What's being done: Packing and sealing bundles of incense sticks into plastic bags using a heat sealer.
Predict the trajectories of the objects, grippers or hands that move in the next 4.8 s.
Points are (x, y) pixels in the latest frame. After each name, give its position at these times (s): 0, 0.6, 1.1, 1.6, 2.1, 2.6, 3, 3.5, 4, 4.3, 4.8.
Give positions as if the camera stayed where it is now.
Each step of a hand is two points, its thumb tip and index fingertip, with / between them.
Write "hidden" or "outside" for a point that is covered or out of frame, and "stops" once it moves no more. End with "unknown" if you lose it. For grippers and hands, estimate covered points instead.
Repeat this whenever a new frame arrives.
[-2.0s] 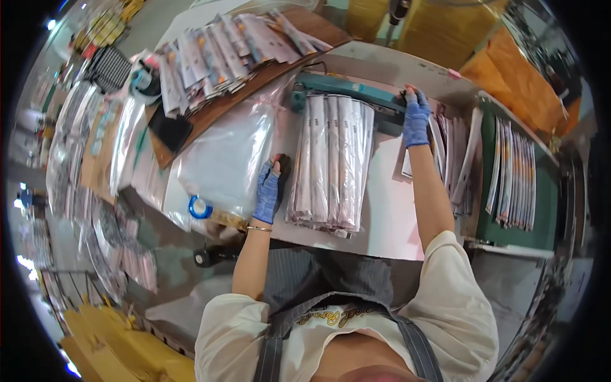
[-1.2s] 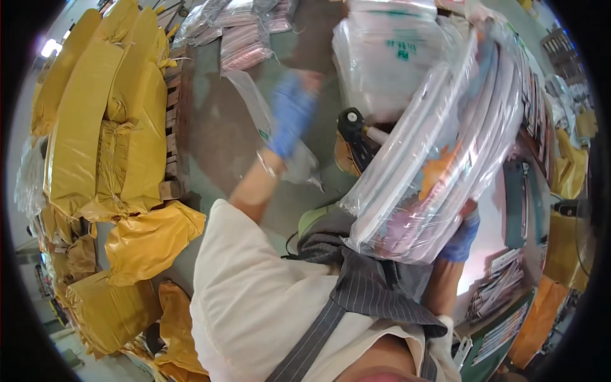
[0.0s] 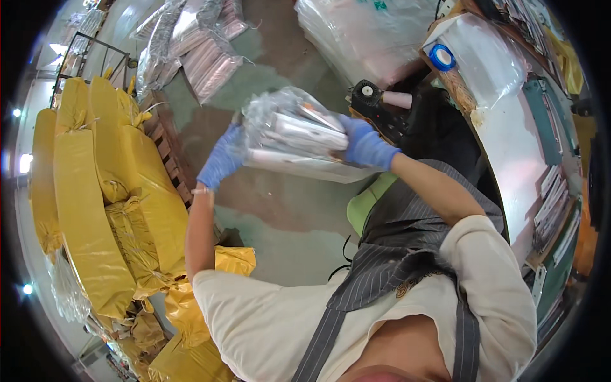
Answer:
bagged stack of incense packets: (294, 132) (333, 143) (331, 150) (365, 140) stops
large translucent plastic sack: (305, 164) (344, 165) (368, 151) (378, 149) (392, 109) (427, 116) (461, 125) (509, 141) stops
bundle of long incense packets: (551, 205) (551, 205) (551, 205) (551, 205) (551, 205) (548, 198) (530, 202) (569, 186) (573, 200) (536, 219) (519, 208)
clear plastic bag: hidden hidden hidden hidden hidden hidden hidden hidden hidden (546, 92) (527, 73)
left hand: (250, 143)/(250, 123) (285, 143)/(290, 114) (301, 153)/(309, 120) (268, 152)/(271, 111) (300, 82)/(298, 58) (543, 189)/(548, 166) (539, 201)/(536, 183) (530, 204)/(548, 164) (536, 213)/(571, 180) (544, 195)/(534, 195) (491, 75)/(492, 66)
right hand: (334, 151)/(332, 125) (368, 159)/(370, 138) (368, 162)/(366, 140) (412, 181)/(413, 179) (434, 149)/(432, 133) (558, 199)/(555, 216) (535, 200)/(525, 195) (546, 217)/(565, 201) (568, 219)/(587, 198) (553, 194)/(551, 170) (532, 175)/(523, 169)

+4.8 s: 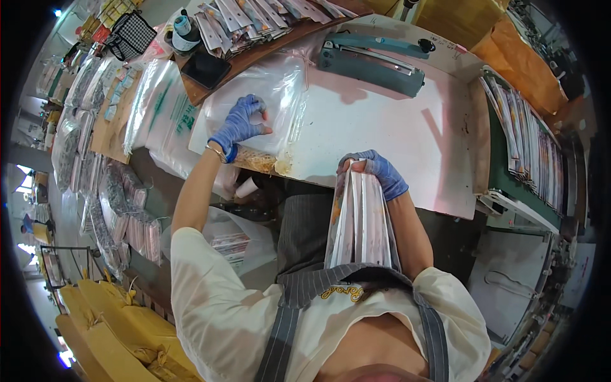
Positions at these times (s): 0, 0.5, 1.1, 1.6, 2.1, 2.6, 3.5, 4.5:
bundle of long incense packets: (361, 218) (343, 219) (369, 225) (344, 229) (391, 118) (432, 139) (360, 113) (340, 121)
clear plastic bag: (263, 100) (274, 109) (297, 124) (331, 147) (388, 151) (442, 142) (361, 110) (340, 119)
left hand: (267, 119)/(260, 112) (327, 146)/(322, 143) (291, 154)/(286, 123) (310, 204)/(334, 191) (344, 116)/(354, 100) (389, 98)/(389, 103) (350, 89)/(346, 90) (299, 112)/(297, 111)
right hand: (360, 167)/(348, 171) (328, 159)/(322, 161) (373, 165)/(362, 172) (349, 198)/(347, 178) (418, 165)/(412, 150) (408, 118)/(426, 105) (427, 58)/(421, 55) (305, 131)/(312, 121)

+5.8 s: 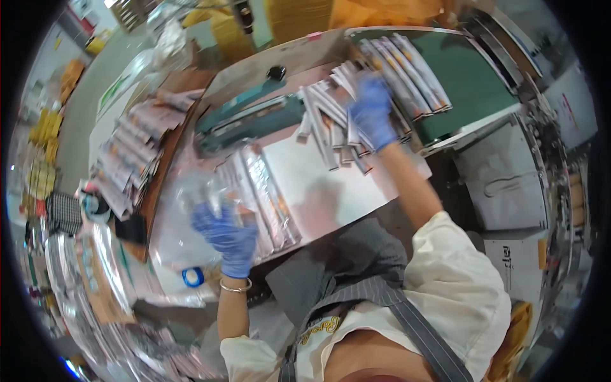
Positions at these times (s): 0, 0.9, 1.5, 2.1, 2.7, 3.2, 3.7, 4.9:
bundle of long incense packets: (346, 117) (324, 137) (327, 129) (304, 165) (323, 263) (335, 246) (300, 132) (326, 175)
clear plastic bag: (202, 205) (199, 214) (199, 214) (199, 214) (197, 221) (273, 195) (307, 167) (321, 166)
left hand: (242, 208)/(231, 192) (332, 119)/(321, 111) (330, 202)/(327, 188) (324, 198)/(304, 144) (231, 235)/(217, 213) (305, 255)/(314, 243) (278, 179)/(274, 167) (309, 136)/(302, 126)
right hand: (345, 94)/(360, 86) (339, 117)/(337, 116) (351, 201)/(358, 128) (311, 195)/(299, 137) (271, 232)/(259, 239) (338, 228)/(319, 223) (344, 171)/(339, 156) (267, 69)/(274, 65)

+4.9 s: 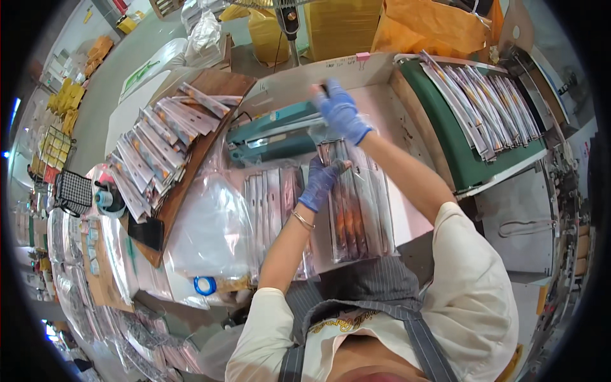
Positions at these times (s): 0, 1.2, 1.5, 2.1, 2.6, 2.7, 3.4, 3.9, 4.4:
large translucent plastic sack: (220, 350) (220, 350) (220, 350) (220, 350) (220, 350) (220, 350) (253, 374) (259, 380) (252, 377)
bundle of long incense packets: (274, 220) (272, 221) (269, 208) (290, 246) (322, 296) (280, 313) (254, 378) (260, 371) (262, 367)
clear plastic bag: (274, 217) (273, 219) (270, 205) (291, 243) (319, 295) (278, 314) (254, 378) (260, 371) (262, 367)
bundle of long incense packets: (356, 201) (279, 200) (286, 201) (293, 234) (311, 293) (269, 307) (246, 376) (255, 368) (259, 365)
clear plastic bag: (356, 196) (279, 197) (286, 197) (293, 230) (309, 289) (266, 305) (245, 376) (255, 369) (259, 365)
left hand: (348, 163)/(341, 151) (255, 163)/(257, 155) (257, 162)/(274, 158) (248, 209)/(252, 205) (320, 321)/(272, 302) (266, 343)/(238, 321) (229, 380)/(226, 375) outside (216, 381)/outside
right hand: (316, 87)/(322, 84) (320, 107)/(317, 102) (315, 103)/(314, 99) (325, 230)/(330, 197) (346, 307)/(342, 264) (316, 320)/(300, 288) (278, 368)/(252, 363) (285, 362)/(263, 354) (311, 360)/(300, 353)

